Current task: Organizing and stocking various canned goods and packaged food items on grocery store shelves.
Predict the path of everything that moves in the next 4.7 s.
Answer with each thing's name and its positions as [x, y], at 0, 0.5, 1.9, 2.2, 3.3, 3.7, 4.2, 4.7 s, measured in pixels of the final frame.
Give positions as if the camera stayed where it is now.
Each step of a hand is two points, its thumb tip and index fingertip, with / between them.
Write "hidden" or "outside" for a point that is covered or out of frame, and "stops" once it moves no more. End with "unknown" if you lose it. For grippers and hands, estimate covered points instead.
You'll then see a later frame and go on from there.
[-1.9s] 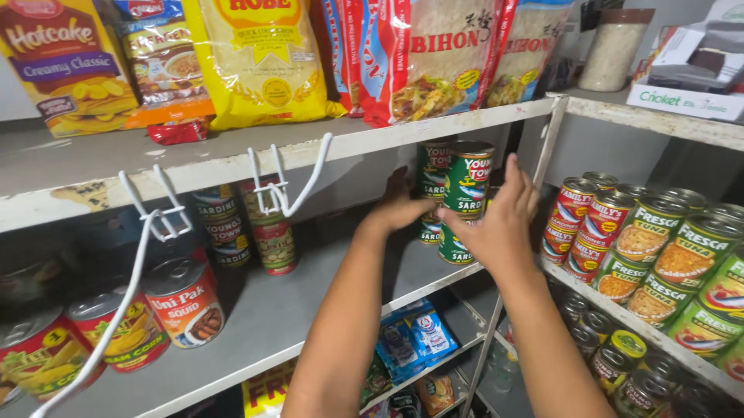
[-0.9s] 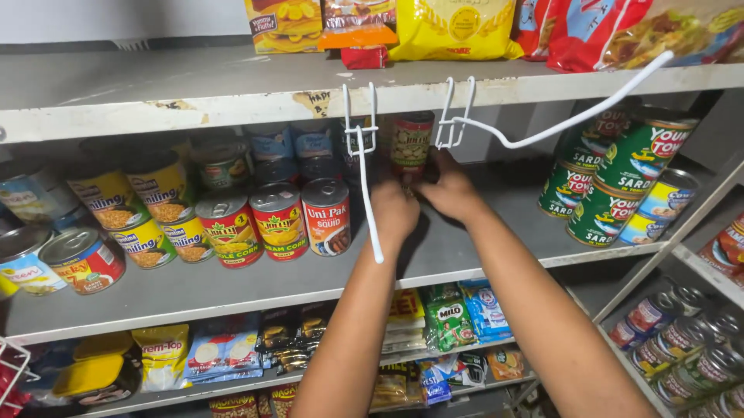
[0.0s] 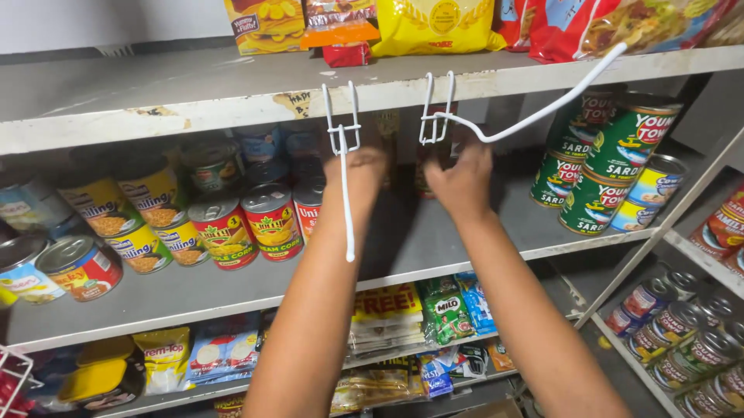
stack of two green sardine cans: [348, 164] [349, 171] [360, 159] [379, 159] [554, 183] [560, 177] [579, 178] [585, 175]
left hand: [376, 158]/[379, 160] [338, 111]/[326, 97] [358, 114]/[341, 90] [385, 138]/[358, 115] [573, 208]/[545, 164] [573, 203]/[552, 163] [592, 201]/[574, 165] [601, 196]/[573, 164]
right hand: [433, 151]/[455, 138] [355, 171]/[364, 159] [356, 178]/[385, 154] [377, 195]/[388, 176] [528, 232]/[580, 207] [528, 235]/[579, 219] [549, 232]/[597, 216] [549, 228]/[597, 218]

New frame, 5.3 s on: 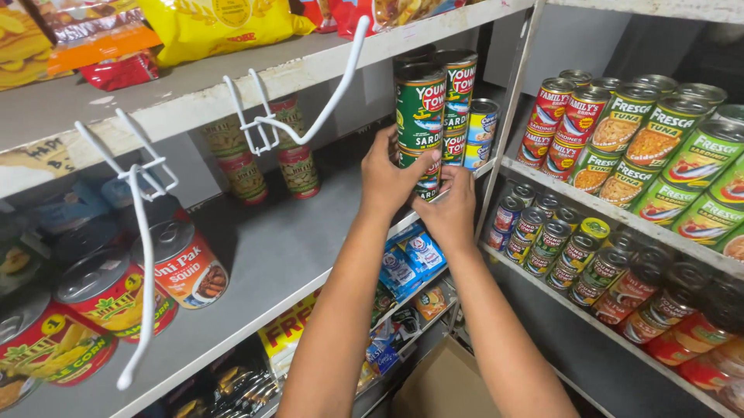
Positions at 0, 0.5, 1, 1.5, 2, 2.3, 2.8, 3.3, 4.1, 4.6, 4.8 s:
stack of two Jolly mushroom cans: [293, 151] [280, 139] [298, 144] [375, 115] [380, 135] [383, 129] [383, 127] [386, 127] [377, 138] stops
stack of two Jolly mushroom cans: [236, 163] [236, 163] [236, 163] [236, 163] [236, 163] [236, 163] [236, 163] [236, 163] [232, 157] [229, 154] [259, 152]
left hand: [436, 154]/[404, 127] [285, 137]/[242, 124] [309, 145]/[286, 130] [386, 135]/[359, 124] [383, 154]/[373, 133] [389, 156]/[372, 135] [391, 154]/[371, 125] [395, 153]/[374, 123] [243, 153]/[176, 151] [248, 153]/[226, 142] [276, 165]/[256, 161]
right hand: [409, 194]/[442, 172] [330, 212]/[341, 188] [332, 195]/[351, 174] [366, 192]/[378, 170] [406, 163]/[448, 141] [398, 170]/[438, 151] [399, 175]/[439, 152] [399, 174]/[441, 154] [239, 189]/[250, 160] [238, 172]/[242, 156] [274, 204]/[265, 167]

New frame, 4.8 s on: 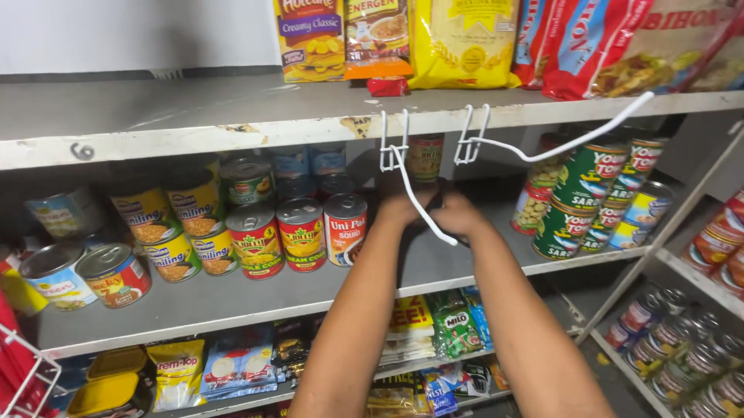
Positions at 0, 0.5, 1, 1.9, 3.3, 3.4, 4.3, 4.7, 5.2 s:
stack of two Jolly mushroom cans: [425, 172] [513, 216] [539, 213] [544, 212] [534, 219] stops
Uni Pak squid can: [345, 230] [345, 230] [345, 230] [345, 230] [367, 236] [375, 240] [391, 237] [369, 239] [370, 239]
left hand: [432, 186]/[416, 178] [522, 232]/[510, 207] [547, 227]/[534, 202] [542, 223]/[527, 203] [315, 261]/[309, 223] [317, 262]/[310, 222] [295, 215]/[316, 184] [290, 247]/[290, 208] [300, 253]/[283, 213]
right hand: [419, 215]/[422, 184] [497, 253]/[512, 236] [524, 253]/[555, 233] [521, 257]/[557, 243] [355, 257]/[366, 223] [367, 260]/[373, 221] [389, 267]/[394, 223] [358, 273]/[384, 241] [367, 282]/[385, 242]

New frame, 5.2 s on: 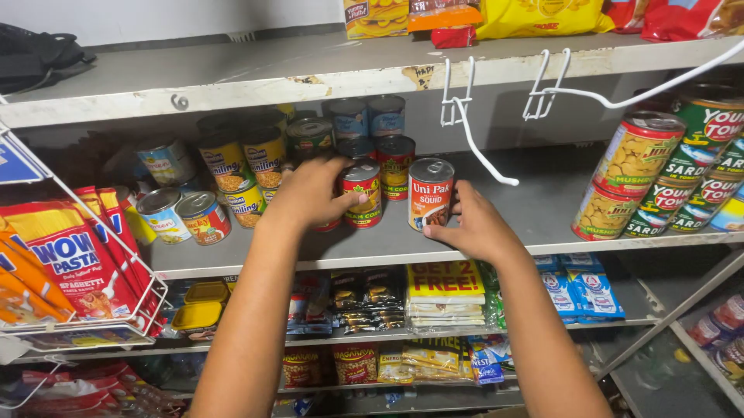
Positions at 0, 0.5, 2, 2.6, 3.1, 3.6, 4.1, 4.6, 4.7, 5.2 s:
Uni Pak squid can: [430, 195] [430, 194] [478, 163] stops
Jolly cream corn can: [362, 195] [362, 195] [361, 189] [362, 186] [427, 183] [440, 142] [488, 135] [479, 137] [477, 136] [502, 145]
Jolly cream corn can: [394, 167] [394, 167] [394, 167] [408, 175] [466, 200] [468, 201] [466, 204] [464, 206] [465, 200] [492, 208]
left hand: [362, 201]/[348, 164] [417, 224]/[414, 202] [350, 175]/[346, 157] [363, 203]/[353, 178] [429, 185]/[415, 163] [444, 127]/[431, 104] [498, 139]/[483, 112] [484, 168]/[468, 133] [482, 186]/[471, 151] [512, 183]/[484, 152]
right hand: [426, 234]/[446, 196] [427, 233]/[447, 199] [413, 179]/[426, 149] [414, 176]/[430, 149] [478, 206]/[486, 164] [479, 206]/[485, 167] [479, 203]/[480, 173] [466, 218]/[474, 179] [452, 226]/[475, 175] [473, 215]/[512, 207]

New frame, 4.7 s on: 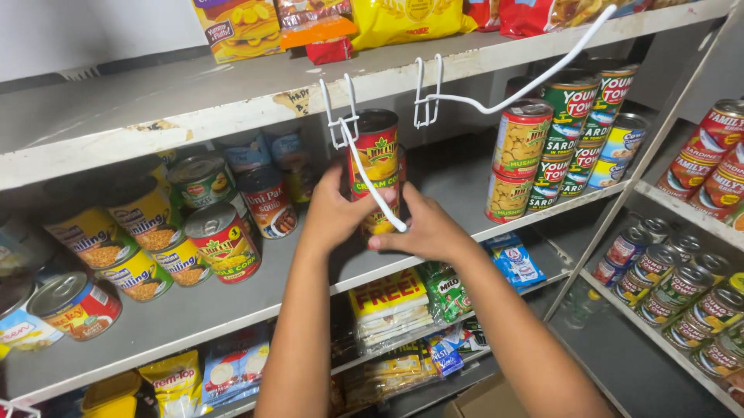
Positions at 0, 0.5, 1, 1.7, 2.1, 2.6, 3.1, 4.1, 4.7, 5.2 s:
Jolly cream corn can: [374, 151] [400, 155] [461, 153] [480, 138] [480, 138] [476, 146] stops
Jolly cream corn can: [379, 216] [407, 217] [462, 214] [472, 198] [473, 197] [471, 201] [466, 205] stops
Jolly whole corn can: [222, 244] [222, 244] [222, 244] [222, 244] [222, 244] [222, 244] [222, 244] [226, 243] [241, 240] [284, 236]
Uni Pak squid can: [269, 202] [269, 202] [269, 202] [269, 202] [269, 202] [269, 202] [269, 202] [270, 205] [281, 182] [274, 171]
left hand: [391, 200]/[373, 166] [418, 191]/[386, 164] [477, 186]/[447, 153] [496, 197]/[468, 160] [495, 202]/[468, 159] [479, 209]/[431, 164] [228, 249]/[199, 224] [236, 265]/[166, 235] [254, 257]/[205, 245] [294, 257]/[256, 232]
right hand: [372, 246]/[384, 188] [390, 229]/[425, 212] [446, 223]/[478, 204] [467, 219]/[497, 200] [468, 217]/[501, 205] [468, 229]/[494, 215] [316, 253]/[319, 223] [269, 218]/[285, 169] [273, 196]/[289, 154] [276, 173]/[284, 136]

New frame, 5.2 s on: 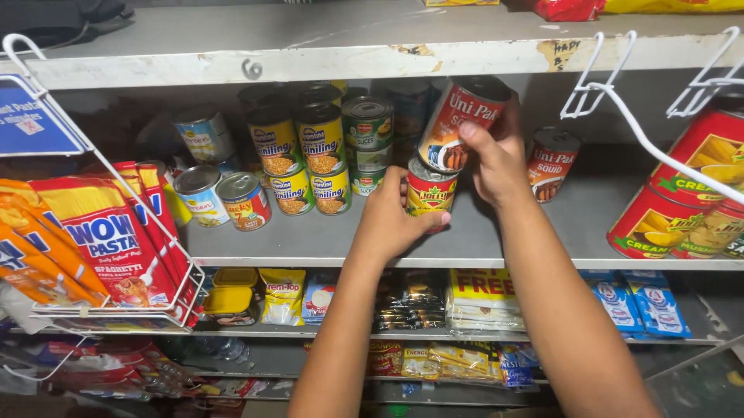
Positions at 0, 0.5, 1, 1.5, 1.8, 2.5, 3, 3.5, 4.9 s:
Jolly whole corn can: [430, 195] [432, 199] [431, 197] [431, 199] [431, 198] [430, 202] [430, 209] [445, 206] [595, 231]
Uni Pak squid can: [462, 124] [442, 129] [442, 124] [444, 125] [447, 123] [444, 127] [440, 135] [455, 129] [629, 149]
left hand: [449, 218]/[414, 182] [448, 219]/[414, 181] [440, 221]/[413, 187] [439, 220]/[414, 187] [440, 218]/[412, 184] [441, 221]/[416, 181] [426, 180]/[423, 158] [443, 178]/[437, 157] [615, 202]/[601, 170]
right hand: [464, 127]/[481, 89] [444, 131]/[454, 96] [422, 162]/[423, 131] [420, 182]/[418, 149] [419, 176]/[420, 145] [420, 180]/[420, 149] [444, 193]/[451, 163] [463, 185]/[463, 161] [655, 212]/[678, 196]

